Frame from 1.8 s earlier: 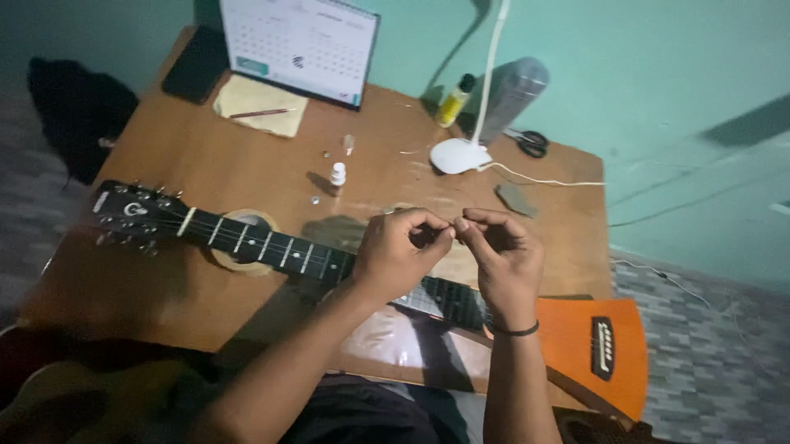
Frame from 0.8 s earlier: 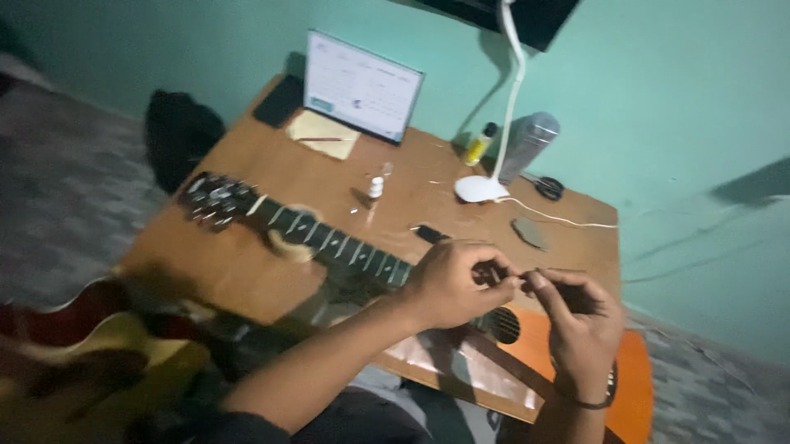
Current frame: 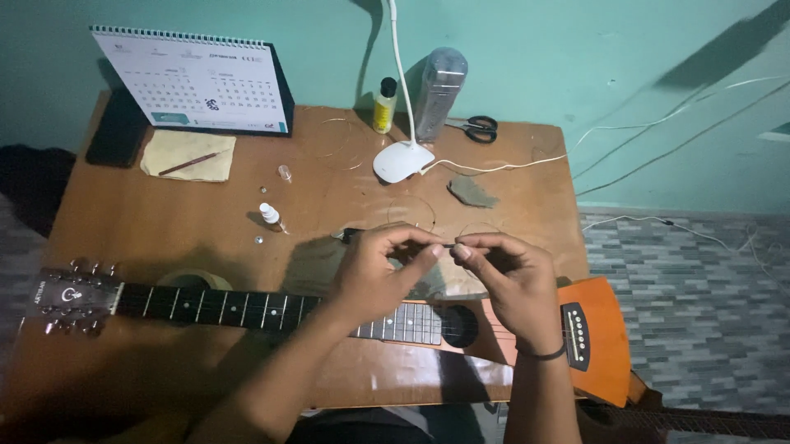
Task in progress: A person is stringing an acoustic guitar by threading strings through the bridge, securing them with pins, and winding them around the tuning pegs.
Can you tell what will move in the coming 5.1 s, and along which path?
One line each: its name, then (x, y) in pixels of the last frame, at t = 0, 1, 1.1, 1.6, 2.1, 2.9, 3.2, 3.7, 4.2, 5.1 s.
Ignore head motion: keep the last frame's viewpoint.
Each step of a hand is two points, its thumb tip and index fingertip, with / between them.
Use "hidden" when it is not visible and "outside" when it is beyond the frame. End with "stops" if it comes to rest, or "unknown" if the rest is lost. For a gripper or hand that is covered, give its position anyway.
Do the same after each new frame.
white gooseneck desk lamp: (402, 162) (402, 162) (402, 162) (400, 155) (542, 147) (523, 139) (521, 141) (557, 131) (529, 137) (529, 141)
small black pin: (448, 245) hidden hidden hidden (474, 153) (470, 164) (469, 166) (474, 166) (462, 174) (472, 182)
left hand: (440, 247)/(443, 245) (383, 230)/(382, 224) (380, 215)/(380, 211) (381, 178)/(382, 171) (463, 157)/(463, 150) (457, 168)/(459, 164) (457, 168)/(458, 164) (461, 170)/(463, 167) (449, 176)/(452, 173) (461, 182)/(462, 182)
right hand: (454, 250)/(459, 237) (423, 155)/(425, 146) (416, 133)/(423, 126) (402, 115)/(415, 125) (573, 113)/(572, 120) (545, 111)/(544, 116) (542, 123)/(541, 126) (588, 114)/(587, 110) (552, 117)/(551, 115) (552, 121)/(554, 123)

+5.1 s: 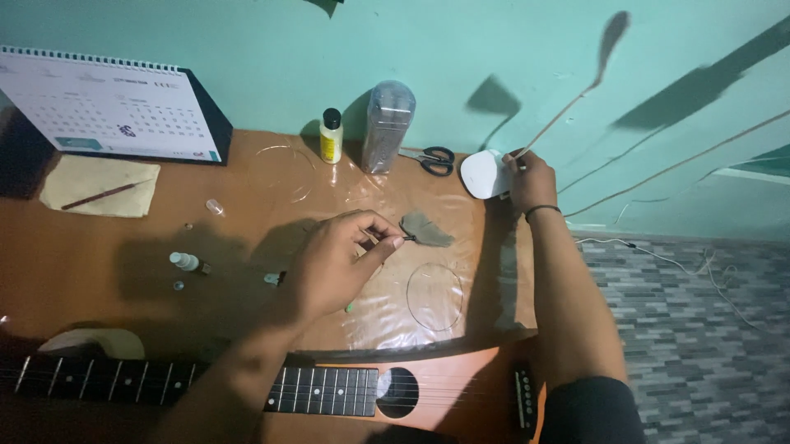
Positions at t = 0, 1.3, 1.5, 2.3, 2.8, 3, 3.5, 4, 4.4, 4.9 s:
small black pin: (409, 238) (132, 207) (101, 196) (117, 187) (113, 196) stops
left hand: (393, 241)/(395, 239) (110, 215)/(122, 204) (88, 202)/(97, 199) (101, 199)/(100, 196) (82, 413)/(80, 367) (134, 436)/(107, 389) outside outside outside outside
right hand: (509, 156)/(512, 157) (129, 216)/(129, 207) (106, 205)/(109, 196) (127, 178)/(144, 163) (248, 386)/(245, 359) (282, 409)/(270, 392) (163, 415)/(146, 410) (20, 402)/(40, 382) (51, 403)/(57, 376) (58, 402)/(61, 393)

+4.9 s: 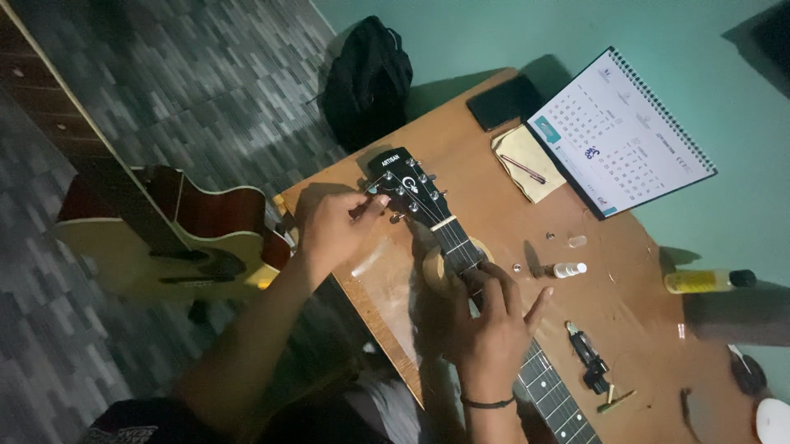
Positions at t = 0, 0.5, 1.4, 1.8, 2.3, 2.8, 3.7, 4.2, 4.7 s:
left hand: (386, 201)/(373, 224) (388, 200)/(375, 218) (391, 209)/(384, 203) (387, 196)/(379, 220) (389, 203)/(377, 208) (382, 215)/(386, 202) (407, 199)/(419, 193) (411, 204)/(427, 202) (403, 206)/(400, 205)
right hand: (458, 285)/(464, 283) (460, 284)/(469, 276) (461, 288)/(464, 280) (462, 287)/(464, 284) (468, 287)/(473, 283) (465, 294)/(467, 284) (475, 278)/(479, 281) (483, 287)/(491, 289) (532, 367)/(537, 368)

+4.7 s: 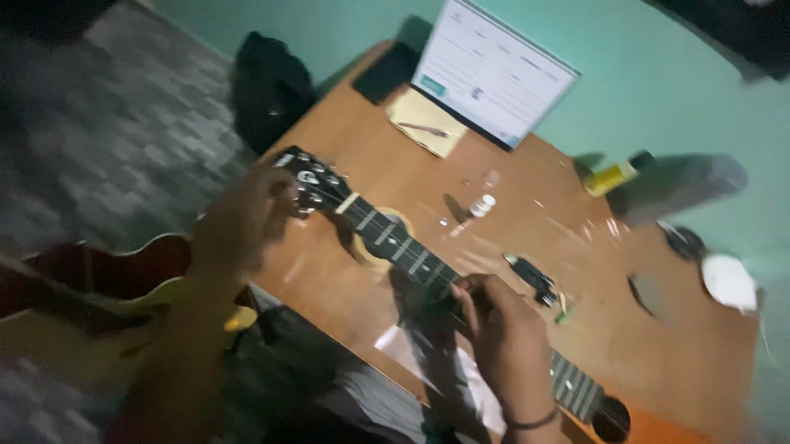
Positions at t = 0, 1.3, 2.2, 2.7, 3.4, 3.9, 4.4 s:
small green screwdriver: (564, 312) (564, 312) hidden hidden outside outside outside
left hand: (291, 191)/(296, 192) (537, 422)/(514, 412) (556, 424)/(548, 418) (577, 432)/(590, 415) outside outside outside
right hand: (458, 296)/(464, 295) outside (559, 306)/(576, 302) outside outside outside outside

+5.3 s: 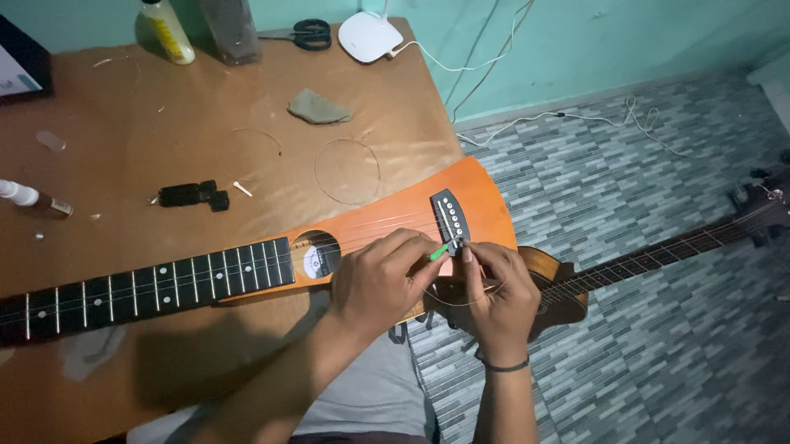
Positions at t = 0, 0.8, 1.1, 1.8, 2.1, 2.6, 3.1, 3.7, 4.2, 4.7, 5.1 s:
small green screwdriver: (441, 250) (440, 250) (444, 245) (429, 251) (419, 243) (405, 242) (405, 244) (393, 245) (395, 251) (351, 210) (218, 248)
white bridge pin: (460, 236) hidden hidden hidden hidden hidden (472, 234) (474, 227) hidden hidden hidden
thin metal guitar string: (453, 303) (450, 305) (463, 313) (471, 311) (490, 307) (489, 297) (488, 288) (484, 266) (481, 248) (391, 261) (287, 277)
left hand: (442, 255)/(436, 251) (441, 258)/(439, 249) (437, 260)/(437, 250) (428, 255)/(418, 252) (423, 249)/(417, 249) (418, 240)/(415, 244) (418, 244)/(416, 249) (413, 241)/(408, 248) (415, 244)/(409, 253) (350, 213)/(366, 222) (248, 248)/(275, 252)
right hand: (467, 251)/(465, 242) (448, 254)/(452, 233) (451, 255)/(451, 234) (458, 234)/(458, 222) (466, 229)/(463, 223) (481, 228)/(481, 202) (473, 221)/(469, 217) (484, 214)/(477, 215) (488, 215)/(485, 212) (452, 234)/(451, 234) (313, 283)/(312, 279)

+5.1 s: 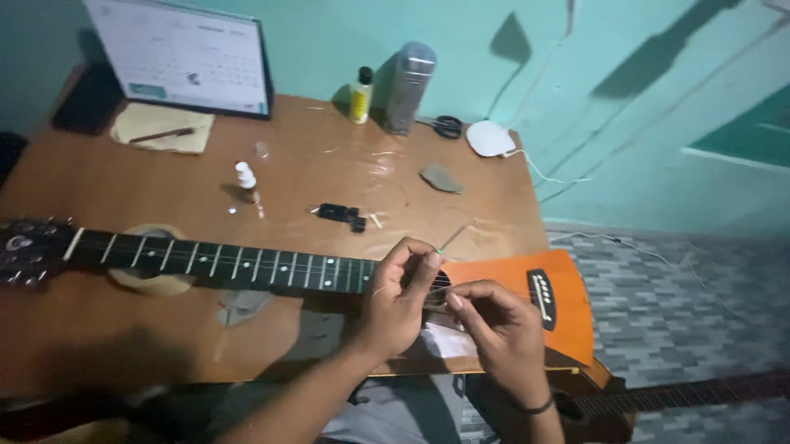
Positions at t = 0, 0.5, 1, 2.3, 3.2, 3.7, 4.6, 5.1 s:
small green screwdriver: (443, 249) (405, 257) (386, 251) hidden (383, 220) (396, 250) stops
white bridge pin: hidden hidden hidden (374, 218) (359, 244) stops
thin metal guitar string: (442, 289) (327, 303) (383, 311) (239, 323) (251, 351) outside (278, 412) (320, 395)
left hand: (436, 258)/(440, 268) (393, 263)/(404, 281) (375, 260)/(380, 281) (311, 266)/(329, 283) (306, 282)/(323, 296) (350, 327)/(354, 336) (350, 310)/(311, 352) (312, 311)/(307, 345)
right hand: (456, 300)/(451, 298) (403, 311)/(398, 309) (397, 276)/(396, 240) (376, 206)/(374, 213) (390, 227)/(398, 233) (372, 395)/(373, 385) outside (358, 385)/(337, 365)

